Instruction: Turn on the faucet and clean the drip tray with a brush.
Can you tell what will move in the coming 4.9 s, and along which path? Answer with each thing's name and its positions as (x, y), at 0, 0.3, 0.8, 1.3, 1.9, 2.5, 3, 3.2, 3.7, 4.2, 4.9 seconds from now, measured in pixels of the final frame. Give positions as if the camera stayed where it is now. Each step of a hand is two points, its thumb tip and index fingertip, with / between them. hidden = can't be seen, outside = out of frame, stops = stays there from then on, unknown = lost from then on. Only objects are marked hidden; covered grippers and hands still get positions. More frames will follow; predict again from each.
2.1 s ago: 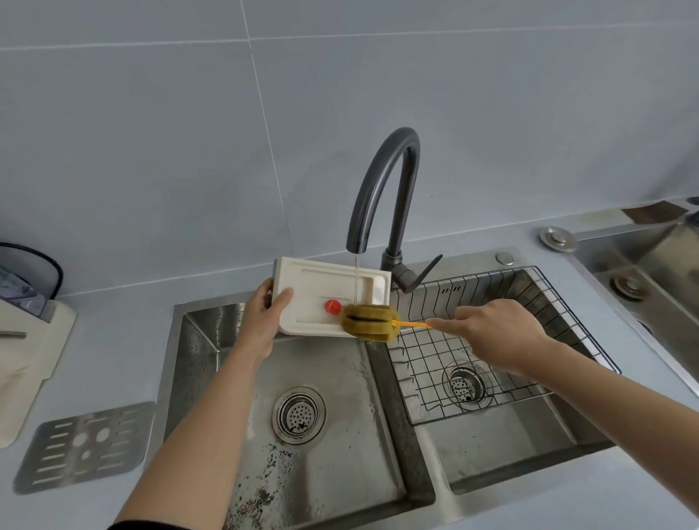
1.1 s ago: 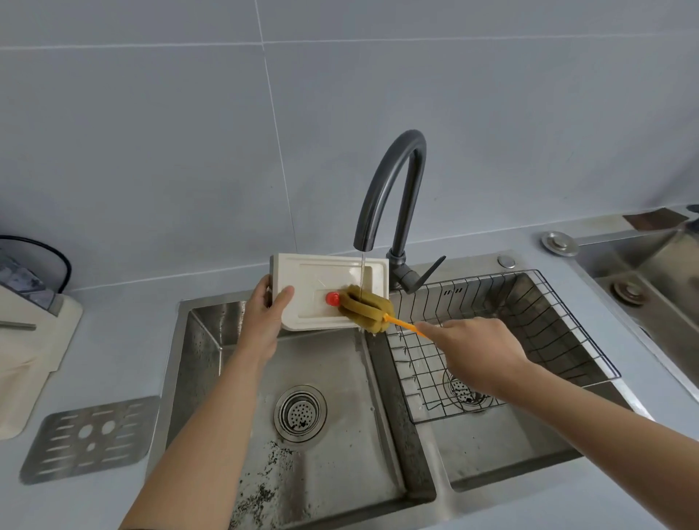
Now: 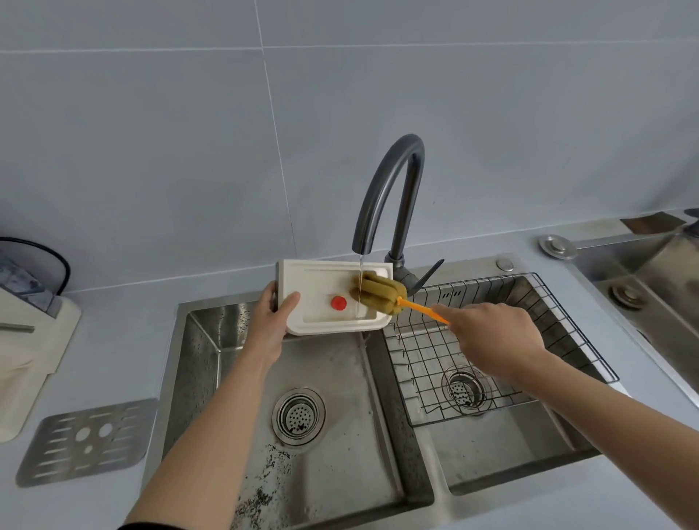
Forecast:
cream drip tray with red float: (335, 296) (352, 296) (338, 292) (318, 291) (317, 292) (305, 286) (329, 316) stops
sponge brush with orange handle: (405, 304) (392, 298) (379, 322) (391, 305) (384, 318) (448, 318) (478, 351) (450, 361) (428, 356) (429, 362) (429, 362)
left hand: (299, 294)/(290, 277) (314, 291)/(306, 274) (302, 287)/(295, 274) (281, 289)/(273, 273) (285, 288)/(274, 267) (268, 283)/(259, 264) (280, 310)/(284, 306) stops
right hand: (456, 309)/(425, 293) (437, 303)/(413, 288) (422, 321)/(390, 304) (442, 301)/(402, 287) (434, 319)/(406, 313) (491, 322)/(466, 311) (506, 376)/(495, 359) (470, 388)/(459, 374) (443, 385)/(440, 377) (411, 295)/(442, 262) (403, 299)/(433, 257)

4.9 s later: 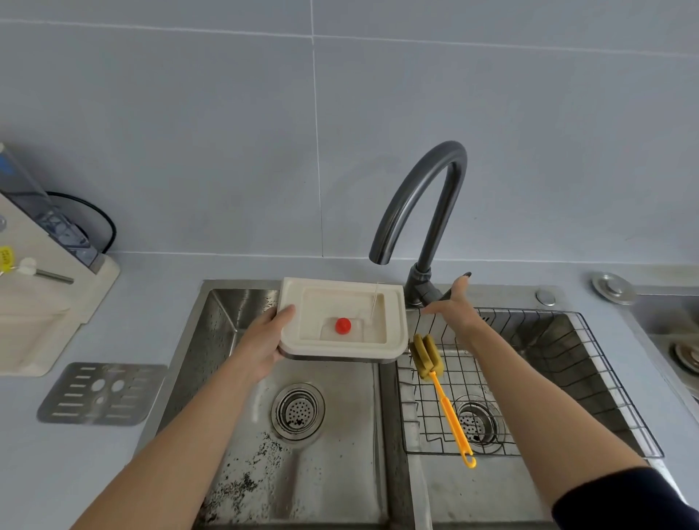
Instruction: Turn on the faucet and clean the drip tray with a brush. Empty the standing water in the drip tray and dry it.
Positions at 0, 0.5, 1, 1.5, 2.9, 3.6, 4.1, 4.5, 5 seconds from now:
cream drip tray with red float: (343, 319) (338, 326) (313, 341) (292, 349) (308, 361) (302, 336) (297, 395) (299, 407) (296, 421)
left hand: (296, 306)/(301, 303) (288, 313)/(293, 310) (262, 330)/(268, 331) (265, 380)/(253, 334) (273, 331)/(256, 350) (263, 304)/(250, 329) (266, 362)/(270, 399) (275, 366)/(266, 398) (274, 373)/(269, 424)
right hand: (420, 316)/(462, 277) (383, 368)/(416, 299) (344, 387)/(356, 324) (323, 391)/(333, 334) (339, 327)/(359, 347) (334, 307)/(361, 315) (322, 358)/(342, 370) (323, 364)/(349, 372) (321, 376)/(351, 381)

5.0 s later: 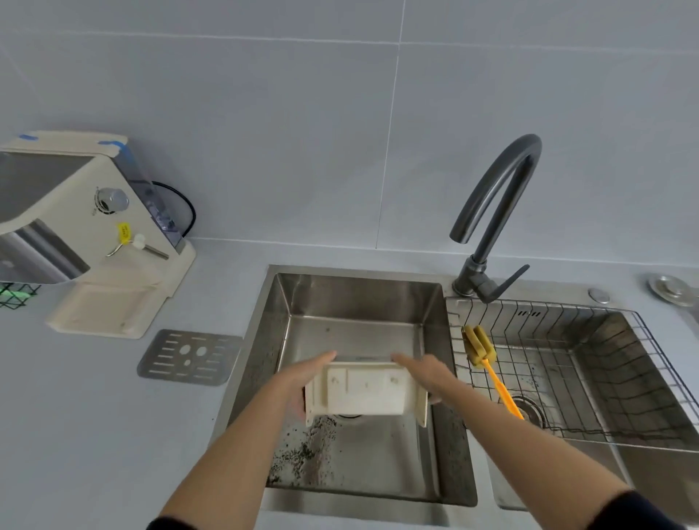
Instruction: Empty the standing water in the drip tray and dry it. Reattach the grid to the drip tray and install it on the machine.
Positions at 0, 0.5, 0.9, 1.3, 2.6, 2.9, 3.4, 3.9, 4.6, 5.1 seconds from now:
cream drip tray with red float: (366, 389) (365, 324) (365, 306) (335, 297) (125, 435) (130, 440) stops
left hand: (350, 343)/(342, 390) (337, 309)/(317, 328) (338, 321)/(325, 287) (274, 289)/(276, 278) (54, 439)/(79, 418) (67, 445)/(90, 426) (94, 387)/(94, 341) (154, 377)/(175, 323) (169, 374)/(183, 326) (164, 339)/(154, 332)
right hand: (389, 350)/(411, 360) (402, 307)/(415, 307) (417, 296)/(409, 307) (392, 290)/(376, 292) (173, 448)/(190, 416) (182, 457)/(180, 446) (176, 397)/(210, 353) (201, 382)/(226, 328) (208, 383)/(228, 334) (206, 359)/(212, 329)

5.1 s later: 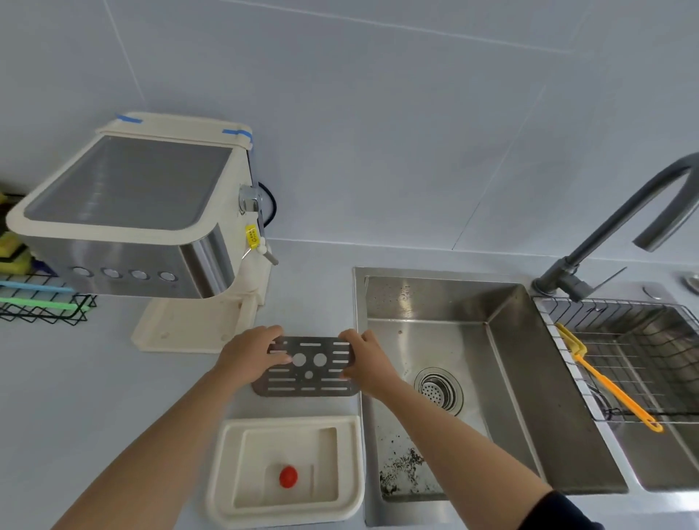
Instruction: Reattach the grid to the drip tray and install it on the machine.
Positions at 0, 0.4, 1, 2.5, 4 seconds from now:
cream drip tray with red float: (287, 470) (287, 470) (287, 470) (289, 475) (169, 370)
slotted metal grid: (308, 367) (296, 404) (287, 467) (287, 472) (160, 365)
left hand: (292, 353)/(279, 346) (275, 395)/(257, 381) (266, 451)/(241, 433) outside/(239, 449) (116, 415)/(118, 345)
right hand: (340, 372)/(336, 339) (328, 395)/(328, 356) (320, 460)/(333, 441) outside/(347, 421) (171, 411)/(214, 327)

